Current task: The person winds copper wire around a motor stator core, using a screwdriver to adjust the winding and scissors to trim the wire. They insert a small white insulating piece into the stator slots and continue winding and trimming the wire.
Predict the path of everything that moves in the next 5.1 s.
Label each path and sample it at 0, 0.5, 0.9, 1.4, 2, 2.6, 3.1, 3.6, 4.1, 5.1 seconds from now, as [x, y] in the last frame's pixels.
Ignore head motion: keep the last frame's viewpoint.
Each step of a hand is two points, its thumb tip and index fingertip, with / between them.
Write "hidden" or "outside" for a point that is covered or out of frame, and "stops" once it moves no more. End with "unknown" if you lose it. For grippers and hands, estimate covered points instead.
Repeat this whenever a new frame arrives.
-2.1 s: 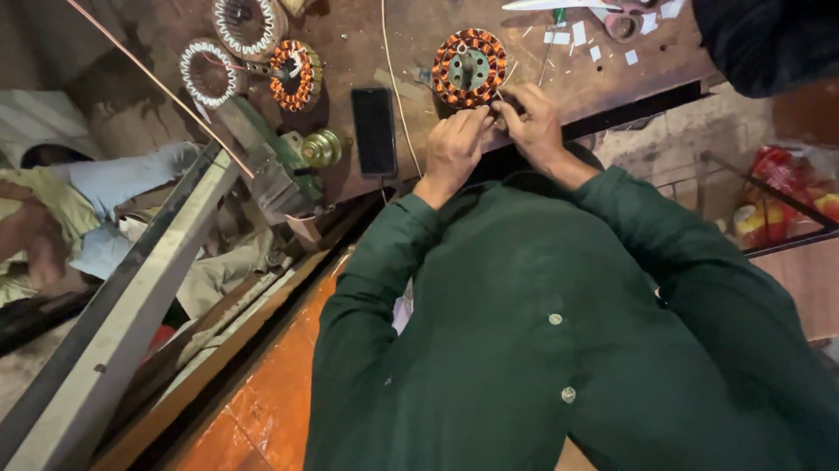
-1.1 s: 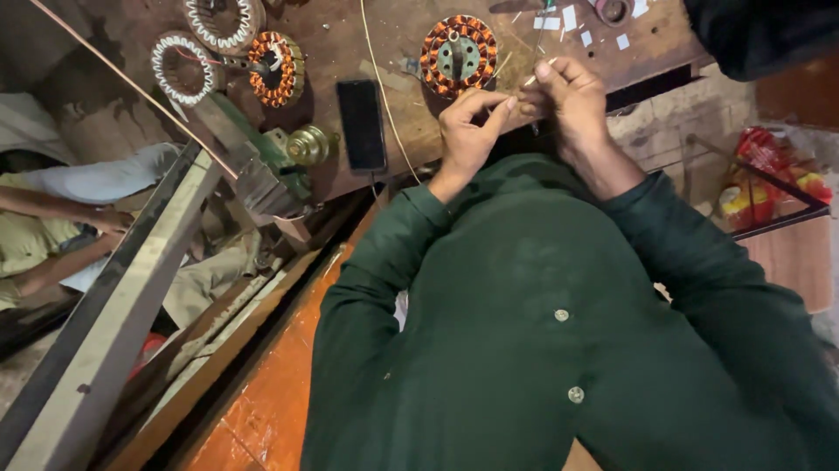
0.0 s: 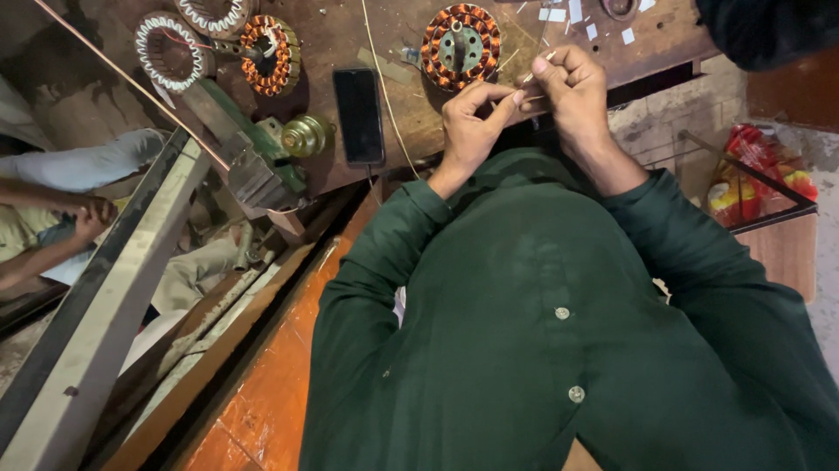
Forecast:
scissors with pinkish-brown handles: [616, 5] [616, 5] [616, 5] [616, 5] [616, 5] [616, 5] [616, 5] [616, 5] outside [605, 89]
small white insulating paper piece: hidden hidden hidden hidden hidden hidden [553, 95] [560, 94] [548, 80] [570, 60]
left hand: [515, 95]/[513, 93] [495, 103]/[494, 85] [502, 118]/[482, 73] [419, 104]/[418, 98] [492, 142]/[491, 136] [536, 97]/[543, 96] [551, 97]/[552, 87] [559, 98]/[562, 90] [545, 79]/[542, 66] [574, 59]/[569, 45]
right hand: [541, 60]/[540, 64] [527, 73]/[525, 75] [501, 94]/[501, 84] [499, 97]/[499, 72] [550, 11]/outside [574, 70]/[574, 58] [570, 98]/[562, 92] [577, 92]/[570, 89] outside [579, 142]/[572, 94]

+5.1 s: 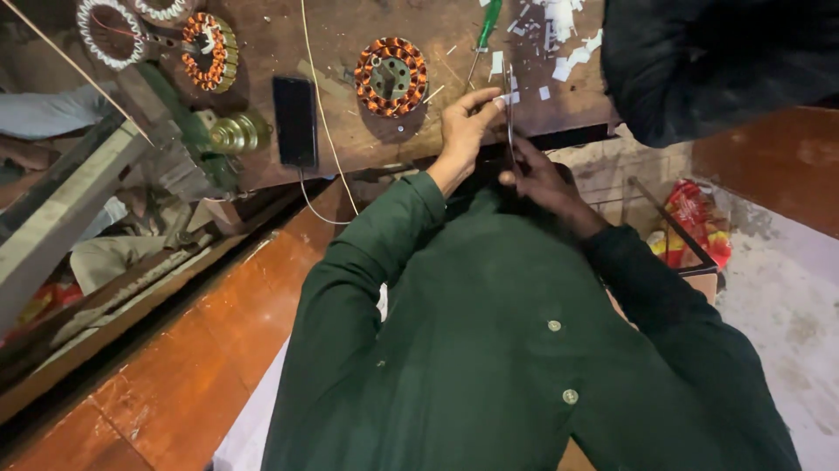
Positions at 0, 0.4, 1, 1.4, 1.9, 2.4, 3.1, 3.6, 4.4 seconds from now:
scissors with pinkish-brown handles: [511, 137] [527, 134] [500, 138] [543, 78] stops
small white insulating paper piece: [501, 101] [489, 99] [491, 107] [481, 125] hidden hidden hidden hidden hidden
left hand: [503, 100]/[503, 86] [495, 103]/[497, 80] [486, 109]/[490, 95] [485, 123]/[489, 109] [469, 125]/[458, 97] [415, 118]/[418, 119] [429, 138]/[440, 133] [401, 94]/[412, 92] [413, 120]/[424, 124]
right hand: [500, 178]/[502, 132] [509, 181]/[518, 140] [481, 185]/[502, 120] [532, 134]/[548, 89] [488, 138]/[491, 124] [479, 119]/[481, 113] [429, 111]/[429, 103] [437, 105]/[442, 98] [501, 154]/[493, 135]

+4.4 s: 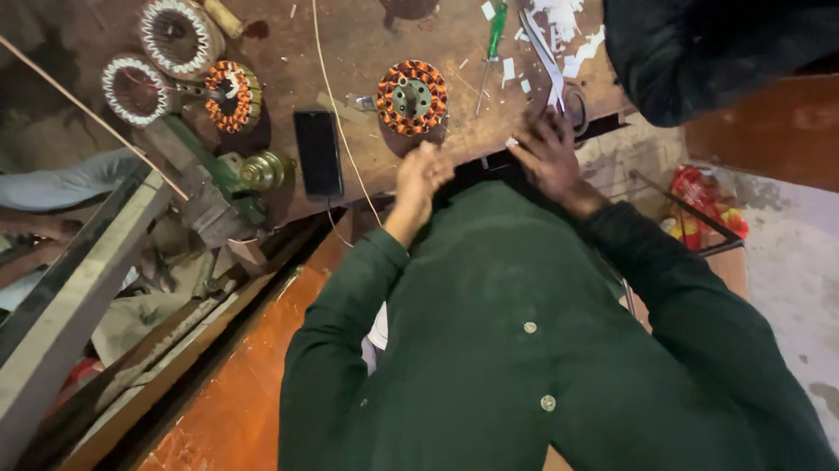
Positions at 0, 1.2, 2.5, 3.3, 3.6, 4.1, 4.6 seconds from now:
left hand: [429, 137]/[439, 141] [412, 136]/[409, 132] [446, 115]/[449, 122] [438, 122]/[446, 116] [438, 121]/[446, 116] [438, 122]/[446, 117] [437, 123]/[444, 122]
right hand: [519, 158]/[509, 140] [452, 136]/[447, 128] [451, 126]/[457, 117] [455, 123]/[453, 117] [453, 120]/[451, 115] [453, 124]/[455, 118] [451, 126]/[455, 122]

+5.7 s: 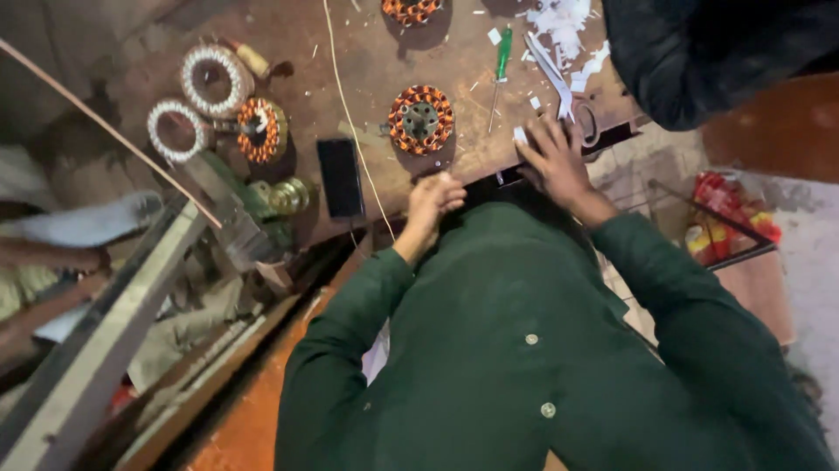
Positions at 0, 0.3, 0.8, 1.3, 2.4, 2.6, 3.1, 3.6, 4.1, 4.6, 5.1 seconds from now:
scissors with pinkish-brown handles: [562, 93] [562, 93] [566, 92] [545, 146] [551, 103] stops
small white insulating paper piece: [519, 135] [520, 149] [505, 120] [521, 115] [442, 135] hidden hidden hidden hidden hidden hidden
left hand: [445, 171]/[453, 168] [516, 147]/[517, 134] [502, 120]/[498, 108] [515, 117]/[513, 106] [442, 133]/[433, 129] [438, 136]/[432, 131] [447, 142]/[450, 139] [430, 142]/[426, 132] [429, 146]/[424, 136] [419, 146]/[418, 137] [434, 169]/[437, 169]
right hand: [521, 170]/[517, 139] [532, 147]/[524, 143] [564, 121]/[568, 105] [541, 194]/[533, 134] [477, 146]/[470, 140] [460, 139]/[447, 131] [454, 152]/[446, 133] [467, 135]/[469, 129] [462, 144]/[459, 134] [511, 145]/[503, 113] [571, 76]/[569, 61]

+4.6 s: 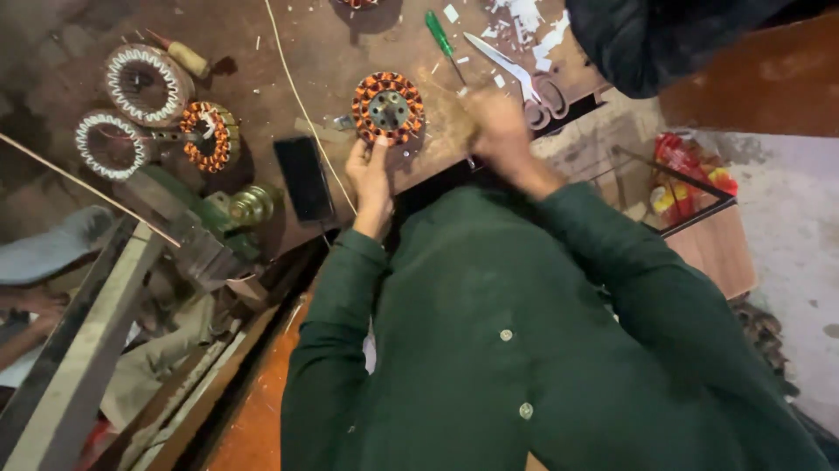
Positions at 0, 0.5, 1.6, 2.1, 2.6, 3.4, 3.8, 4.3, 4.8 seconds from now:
left hand: [383, 135]/[382, 125] [402, 157]/[405, 157] [485, 68]/[480, 69] [464, 107]/[467, 103] [397, 108]/[380, 114] [371, 129]/[346, 125] [383, 117]/[359, 100] stops
right hand: [478, 125]/[467, 92] [531, 47]/[528, 32] [485, 66]/[480, 53] [467, 124]/[463, 106] [442, 86]/[442, 81] [424, 108]/[423, 102] [422, 111]/[423, 104] [429, 117]/[427, 107] [427, 120]/[420, 112]

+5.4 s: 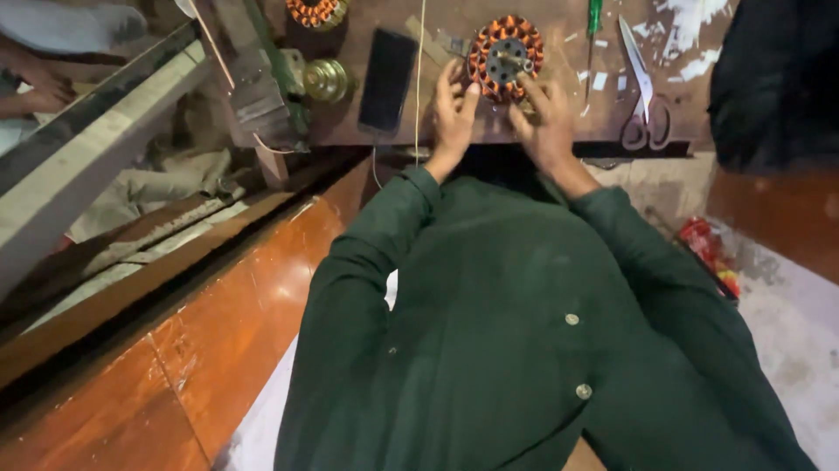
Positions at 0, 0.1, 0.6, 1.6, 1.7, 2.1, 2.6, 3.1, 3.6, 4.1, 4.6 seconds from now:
copper-wound stator: [506, 58] [504, 58] [496, 53] [493, 46] [480, 26] [456, 16] [456, 16] hidden hidden hidden hidden
copper-wound stator: hidden hidden hidden hidden hidden [553, 18] [543, 59] stops
scissors with pinkish-brown handles: [645, 90] [645, 90] [645, 90] [645, 90] [645, 90] [645, 90] [645, 87] [534, 200] [464, 254] [473, 228] [472, 214]
long cream insulating sleeve: [419, 82] [419, 82] [419, 82] [419, 82] [419, 82] [419, 82] [419, 108] [435, 184] [431, 209] [427, 204] [431, 200]
left hand: [480, 76]/[457, 45] [481, 87]/[469, 58] [521, 86]/[528, 79] [498, 34]/[492, 16] [482, 24]/[478, 5] [409, 92]/[381, 72] [423, 191]/[413, 185] [435, 212]/[430, 206] [437, 229]/[430, 219] [418, 232]/[424, 223] [442, 220]/[452, 216]

